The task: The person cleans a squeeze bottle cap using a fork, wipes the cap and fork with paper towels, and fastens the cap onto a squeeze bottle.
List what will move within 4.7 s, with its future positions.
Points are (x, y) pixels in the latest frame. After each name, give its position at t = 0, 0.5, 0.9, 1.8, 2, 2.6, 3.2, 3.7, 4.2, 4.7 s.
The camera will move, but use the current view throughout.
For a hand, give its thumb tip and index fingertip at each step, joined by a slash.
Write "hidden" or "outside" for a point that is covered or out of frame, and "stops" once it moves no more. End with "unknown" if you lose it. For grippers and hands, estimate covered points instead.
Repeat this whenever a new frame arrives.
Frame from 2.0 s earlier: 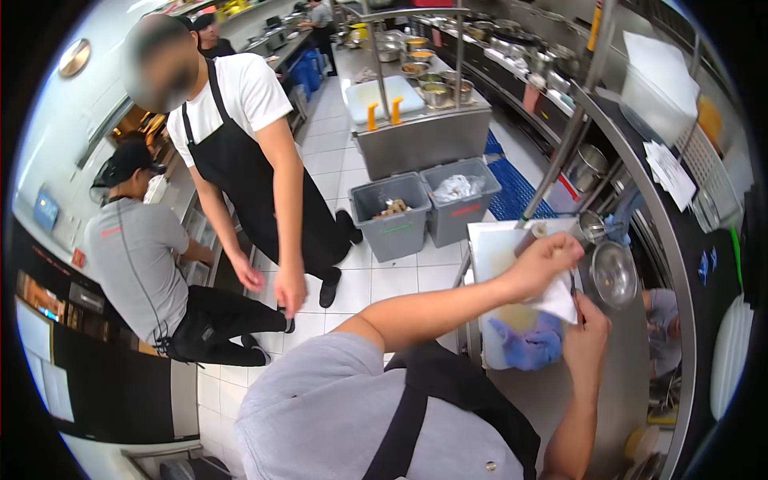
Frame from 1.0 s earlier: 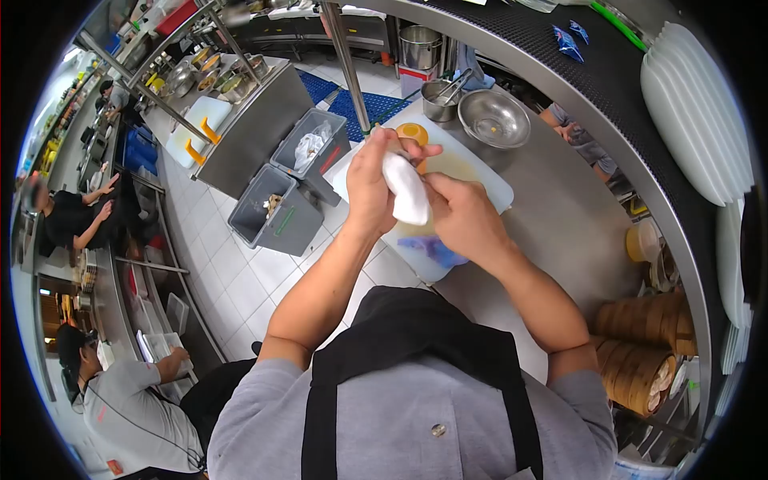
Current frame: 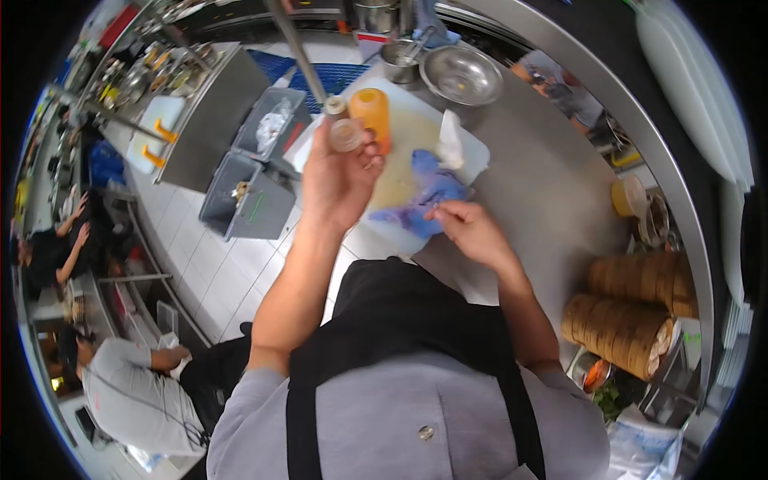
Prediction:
clear plastic bottle cap: (346, 134) (379, 172) (372, 164) hidden hidden (361, 135) (422, 145) (481, 160) (431, 160) (373, 162)
white paper towel: (450, 140) (450, 140) (438, 137) (384, 156) (387, 155) (452, 140) (517, 142) (531, 145) (378, 199) (426, 160)
metal fork: (434, 206) hidden hidden (398, 180) (416, 161) (507, 139) (577, 180) (567, 193) (486, 219) (508, 165)
left hand: (322, 120)/(360, 122) (362, 155)/(387, 166) (356, 154)/(383, 153) (364, 149)/(389, 145) (364, 141)/(393, 150) (337, 117)/(381, 123) (474, 113)/(471, 100) (495, 190)/(493, 141) (355, 160)/(394, 143) (346, 125)/(380, 102)
right hand: (436, 214)/(431, 218) (479, 168)/(484, 161) (448, 129)/(461, 124) (403, 177)/(397, 156) (395, 175)/(390, 155) (450, 146)/(443, 140) (517, 154)/(522, 133) (512, 176)/(507, 158) (397, 220)/(399, 201) (434, 166)/(428, 143)

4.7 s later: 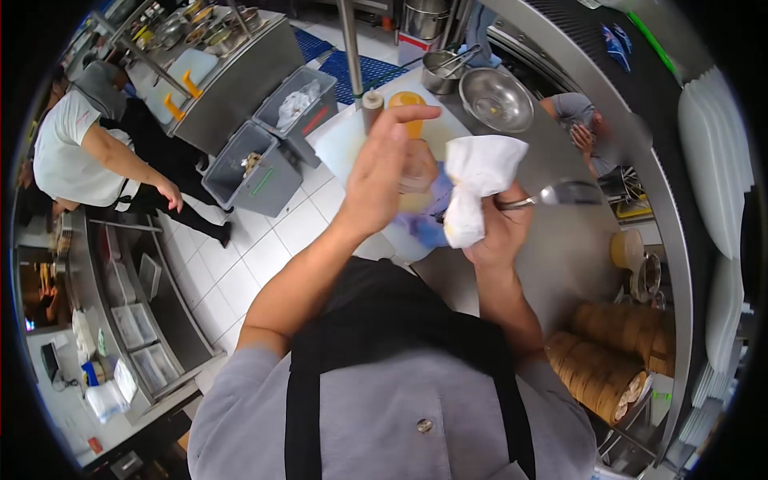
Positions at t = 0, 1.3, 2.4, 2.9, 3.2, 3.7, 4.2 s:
white paper towel: (478, 180) (411, 214) (386, 182) (414, 192) (417, 171) (417, 191) (406, 179)
metal fork: (536, 199) hidden (385, 219) (404, 209) (416, 203) (427, 178) (395, 228)
left hand: (399, 124)/(432, 111) (404, 159)/(403, 169) (385, 143)/(389, 170) (413, 156)/(418, 157) (412, 145)/(413, 161) (411, 159)/(419, 169) (404, 153)/(405, 186)
right hand: (469, 185)/(468, 161) (418, 192)/(417, 196) (400, 199)/(394, 182) (405, 194)/(405, 177) (400, 198)/(404, 179) (416, 189)/(421, 178) (416, 203)/(412, 188)

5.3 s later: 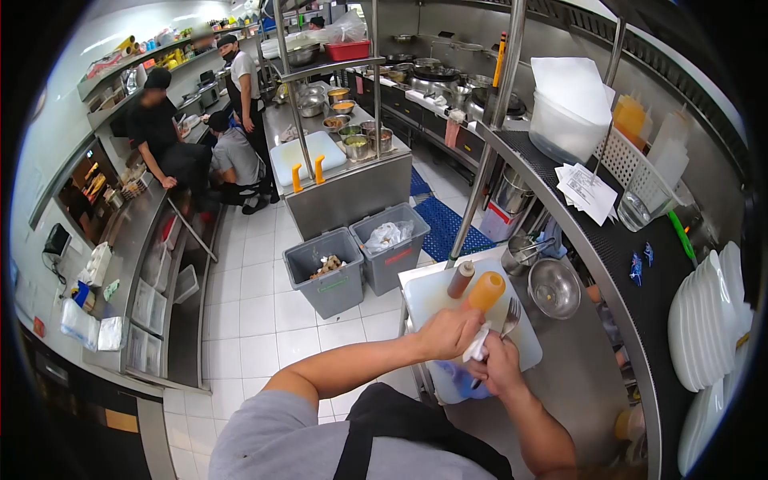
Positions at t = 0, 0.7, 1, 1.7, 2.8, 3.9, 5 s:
clear plastic bottle cap: hidden hidden (436, 304) (435, 295) (430, 291) (426, 323) (462, 342)
white paper towel: (476, 344) (474, 335) (469, 332) (477, 308) (472, 320) (514, 328) (515, 335)
metal fork: (504, 332) (498, 335) (496, 336) (501, 321) (504, 330) (522, 322) (517, 334)
left hand: (475, 319)/(479, 320) (468, 318)/(459, 330) (436, 289)/(444, 299) (427, 269)/(437, 286) (426, 276)/(435, 281) (433, 308)/(435, 304) (467, 357)/(476, 311)
right hand: (484, 335)/(479, 342) (460, 350)/(466, 348) (476, 331)/(467, 343) (481, 317)/(485, 302) (478, 319)/(478, 317) (518, 326)/(525, 324) (487, 338)/(491, 319)

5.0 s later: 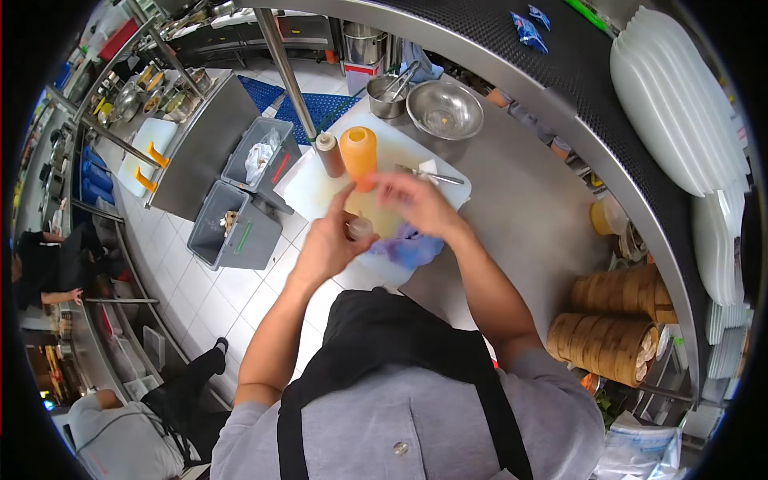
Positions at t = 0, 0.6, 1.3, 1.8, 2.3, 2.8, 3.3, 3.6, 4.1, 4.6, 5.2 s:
clear plastic bottle cap: (359, 227) (362, 135) (360, 136) (358, 140) (360, 140) (364, 139) (368, 138) (368, 138) (368, 138) (368, 138) (361, 143)
orange squeeze bottle: (359, 156) (349, 163) (367, 149) (366, 151) (362, 152) (365, 155) (377, 161) (382, 158) (381, 160) (382, 159) (376, 164)
left hand: (373, 240)/(351, 184) (362, 191)/(323, 144) (376, 161)/(347, 143) (374, 161)/(345, 146) (378, 159)/(349, 141) (379, 163)/(350, 145) (378, 183)/(356, 165) stops
right hand: (379, 209)/(372, 184) (359, 148)/(349, 121) (362, 146)/(366, 128) (367, 145)/(348, 134) (358, 146)/(356, 132) (343, 152)/(362, 136) (349, 137)/(354, 98) (495, 75)/(507, 84) (533, 40)/(543, 44) (398, 95)/(386, 75) (363, 155)/(354, 136)

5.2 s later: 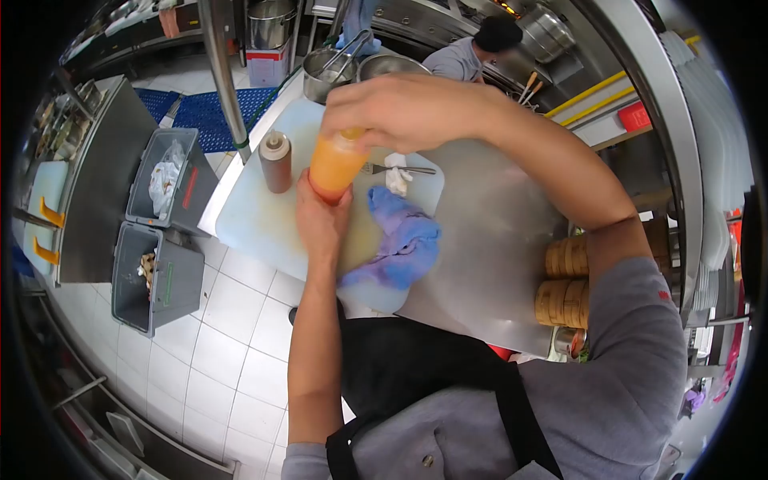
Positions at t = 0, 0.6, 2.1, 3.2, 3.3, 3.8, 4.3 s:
clear plastic bottle cap: (348, 140) (352, 135) hidden (485, 245) (488, 261) (398, 225) (366, 150)
orange squeeze bottle: (336, 164) (336, 164) (398, 316) (440, 273) (438, 294) (353, 249) (340, 173)
left hand: (349, 184)/(312, 165) (354, 189)/(321, 169) (407, 359)/(404, 285) (443, 307)/(424, 243) (439, 330)/(440, 260) (361, 295)/(356, 227) (364, 224)/(345, 149)
right hand: (358, 160)/(338, 131) (343, 159)/(345, 126) (429, 259)/(452, 232) (458, 271)/(477, 230) (462, 293)/(480, 252) (359, 236)/(396, 213) (321, 207)/(364, 118)

